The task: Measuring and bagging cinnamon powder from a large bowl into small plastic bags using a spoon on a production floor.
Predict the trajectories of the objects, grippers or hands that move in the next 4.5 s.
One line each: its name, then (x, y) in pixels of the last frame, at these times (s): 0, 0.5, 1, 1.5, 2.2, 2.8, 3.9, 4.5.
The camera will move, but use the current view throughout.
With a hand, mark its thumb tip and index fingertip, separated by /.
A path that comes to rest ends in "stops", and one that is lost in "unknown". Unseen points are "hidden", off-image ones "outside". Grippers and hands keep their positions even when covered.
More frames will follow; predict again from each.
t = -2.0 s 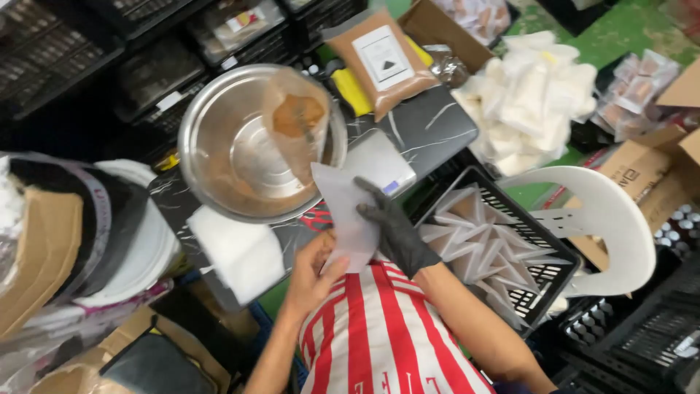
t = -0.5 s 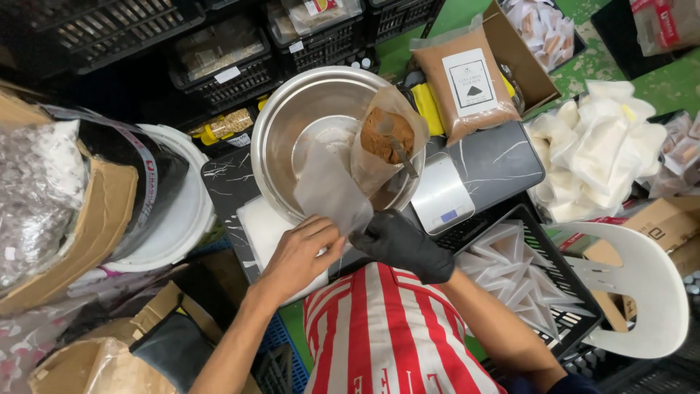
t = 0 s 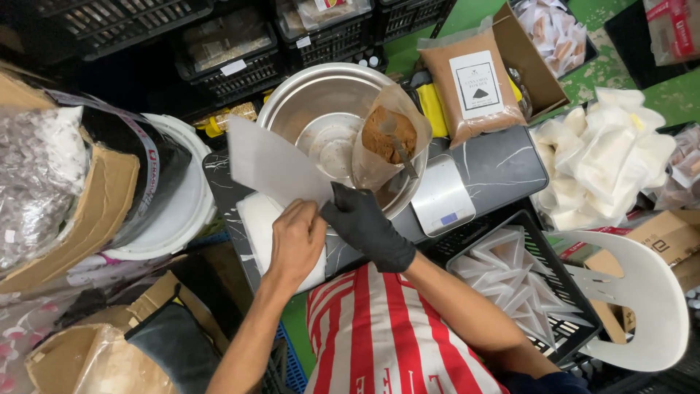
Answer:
small translucent plastic bag: (278, 166) (288, 158) (298, 122) (262, 134) (333, 154) (344, 158) (335, 169) (331, 177)
left hand: (311, 213)/(314, 230) (310, 205)/(318, 222) (297, 196)/(296, 198) (293, 193)/(328, 168) (271, 152)/(263, 136) (293, 151)/(286, 147) (278, 140)/(275, 149) (278, 166)/(274, 146)
right hand: (321, 201)/(325, 207) (330, 195)/(330, 184) (331, 176)/(343, 184) (330, 171)/(323, 158) (373, 164)/(363, 168) (391, 213)/(387, 178) (384, 222)/(395, 184) (387, 200)/(381, 192)

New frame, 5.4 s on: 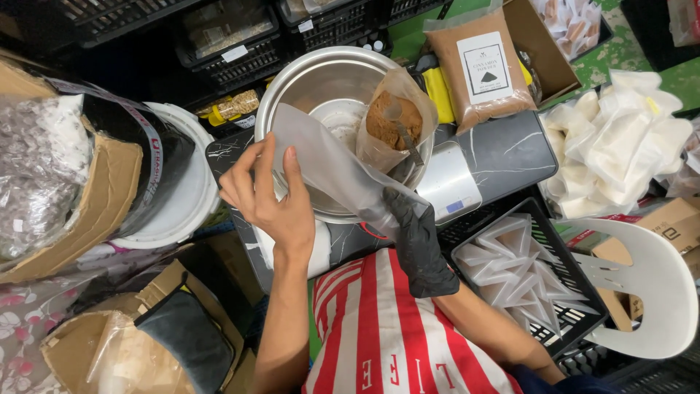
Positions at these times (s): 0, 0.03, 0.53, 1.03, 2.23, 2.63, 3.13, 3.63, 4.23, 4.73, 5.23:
small translucent plastic bag: (337, 166) (337, 167) (351, 174) (361, 201) (353, 194) (362, 182) (338, 163) (339, 139) (369, 143) (348, 145) (345, 147)
metal spoon: (409, 142) (409, 142) (409, 142) (409, 142) (428, 117) (411, 153) (430, 131) (442, 129) (398, 157) (454, 125) (430, 118)
left hand: (286, 147)/(275, 138) (286, 148)/(276, 139) (281, 164)/(284, 175) (246, 195)/(257, 193) (332, 167)/(338, 162) (342, 156)/(344, 143) (342, 150)/(320, 128) (362, 169)/(324, 104) (393, 190)/(362, 109) (370, 173)/(329, 115) (368, 166)/(332, 118)
right hand: (390, 191)/(390, 185) (389, 188)/(389, 183) (411, 178)/(404, 180) (429, 184)/(414, 197) (438, 115)/(427, 118) (439, 148)/(422, 154) (467, 123)/(446, 133) (496, 119)/(470, 130) (391, 168)/(392, 164) (497, 113)/(488, 117) (457, 107)/(445, 112)

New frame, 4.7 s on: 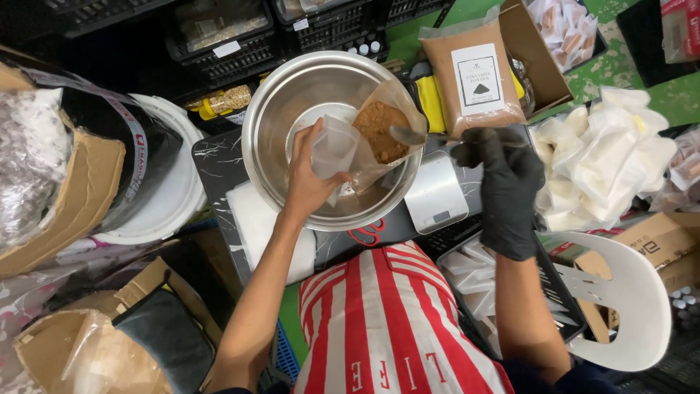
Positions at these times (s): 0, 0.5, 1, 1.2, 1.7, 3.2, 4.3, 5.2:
small translucent plastic bag: (336, 150) (333, 152) (338, 158) (341, 157) (336, 162) (335, 163) (337, 171) (337, 152)
metal spoon: (440, 139) (418, 129) (415, 132) (419, 135) (422, 137) (437, 137) (413, 126) (439, 136)
left hand: (357, 180)/(318, 119) (355, 173)/(321, 122) (355, 175)/(327, 127) (356, 181)/(328, 128) (339, 189)/(320, 136) (346, 192)/(325, 136) (360, 194)/(328, 145) (357, 178)/(327, 123)
right hand: (483, 129)/(474, 132) (445, 119)/(433, 123) (448, 128)/(432, 133) (458, 130)/(437, 137) (464, 127)/(440, 136) (482, 128)/(470, 132) (436, 117)/(428, 122) (485, 132)/(467, 138)

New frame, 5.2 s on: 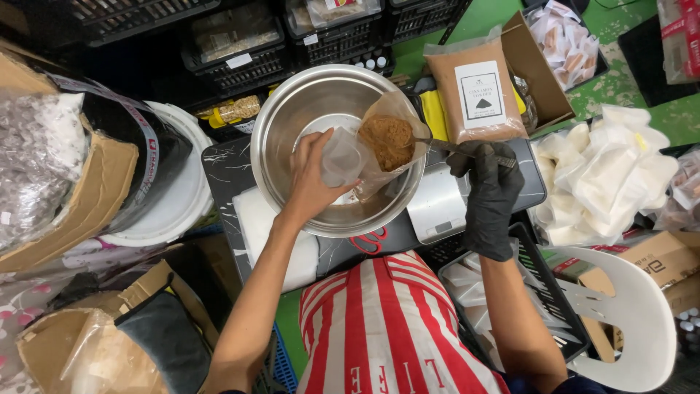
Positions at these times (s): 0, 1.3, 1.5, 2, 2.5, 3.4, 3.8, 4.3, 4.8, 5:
small translucent plastic bag: (341, 159) (336, 175) (336, 176) (335, 175) (339, 163) (340, 165) (331, 169) (329, 171) (331, 170) (334, 166)
metal spoon: (440, 144) (417, 143) (414, 134) (424, 139) (438, 140) (416, 156) (416, 149) (408, 130) (423, 139) (434, 140)
left hand: (359, 184)/(332, 130) (349, 208)/(320, 143) (348, 213)/(320, 145) (351, 200)/(326, 145) (358, 188)/(329, 132) (361, 190)/(332, 135) (354, 188)/(321, 143) (349, 186)/(318, 143) (347, 186)/(322, 141) (347, 188)/(325, 136)
right hand: (483, 141)/(466, 146) (453, 127)/(444, 137) (443, 120)/(431, 129) (464, 134)/(446, 139) (491, 133)/(468, 137) (449, 159)/(435, 160) (448, 132)/(440, 141) (436, 128)/(424, 131) (469, 139)/(452, 141) (488, 141)/(469, 143)

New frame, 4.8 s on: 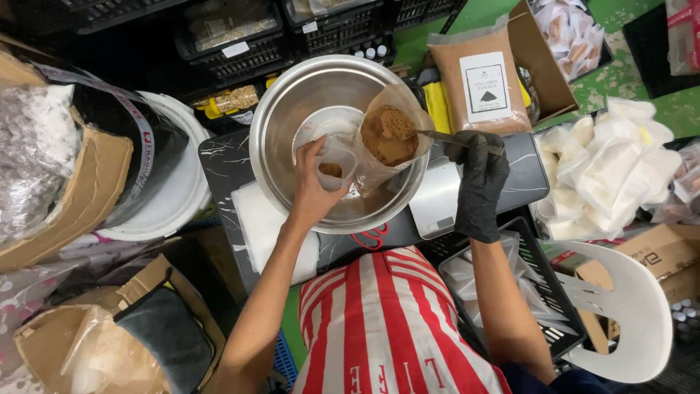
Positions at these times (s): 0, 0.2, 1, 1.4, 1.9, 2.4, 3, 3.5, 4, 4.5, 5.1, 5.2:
small translucent plastic bag: (335, 165) (339, 161) (340, 167) (331, 173) (329, 175) (328, 172) (333, 162) (339, 158) (353, 164) (337, 162) (328, 169) (329, 169)
metal spoon: (431, 135) (443, 136) (387, 174) (425, 153) (413, 131) (422, 140) (426, 144) (441, 140) (375, 187) (443, 151) (411, 127) (413, 126)
left hand: (351, 182)/(326, 136) (351, 184)/(329, 130) (356, 192)/(333, 133) (351, 191)/(317, 142) (350, 192)/(312, 144) (347, 188)/(312, 143) (350, 182)/(321, 129) (349, 182)/(328, 127) (362, 197)/(348, 130) (353, 180)/(324, 133) (352, 188)/(310, 140) (353, 190)/(311, 139)
right hand: (479, 135)/(461, 136) (500, 138)/(479, 139) (406, 185)/(399, 188) (464, 135)/(453, 145) (433, 117)/(427, 126) (458, 138)/(441, 141) (461, 141)/(445, 143) (488, 137)/(468, 139) (375, 196)/(366, 187) (489, 151)/(475, 152) (440, 122)/(429, 124) (447, 125)/(435, 126)

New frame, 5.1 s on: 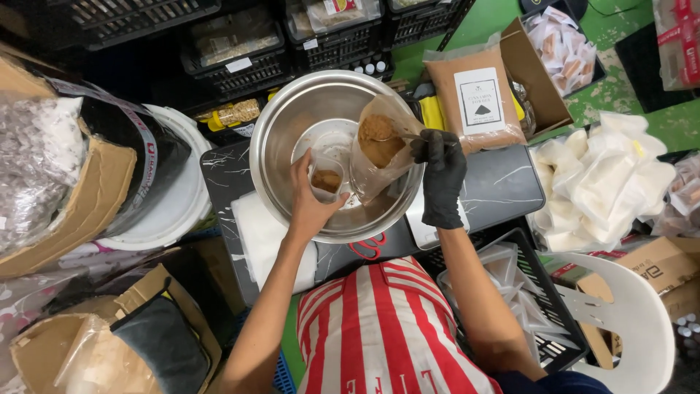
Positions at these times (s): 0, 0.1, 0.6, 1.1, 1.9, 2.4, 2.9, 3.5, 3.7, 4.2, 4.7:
small translucent plastic bag: (326, 177) (327, 177) (336, 177) (342, 163) (337, 174) (328, 178) (329, 176) (338, 170) (342, 170) (339, 171) (349, 163)
metal spoon: (407, 136) (409, 135) (429, 149) (432, 151) (380, 183) (407, 153) (415, 133) (436, 159) (398, 178) (401, 182) (430, 145)
left hand: (349, 196)/(309, 149) (350, 198)/(309, 148) (350, 200)/(325, 146) (349, 193)/(332, 130) (349, 198)/(326, 143) (358, 219)/(296, 150) (363, 213)/(303, 147) (346, 197)/(324, 139) (349, 203)/(332, 138) (349, 195)/(327, 140) (354, 192)/(335, 122)
right hand: (434, 131)/(424, 133) (441, 134)/(430, 135) (477, 156)/(462, 152) (480, 157)/(464, 152) (397, 208)/(390, 199) (429, 140)/(425, 145) (451, 133)/(437, 138) (484, 164)/(468, 164) (439, 187)/(422, 195) (434, 205)/(426, 206) (468, 181)/(455, 163)

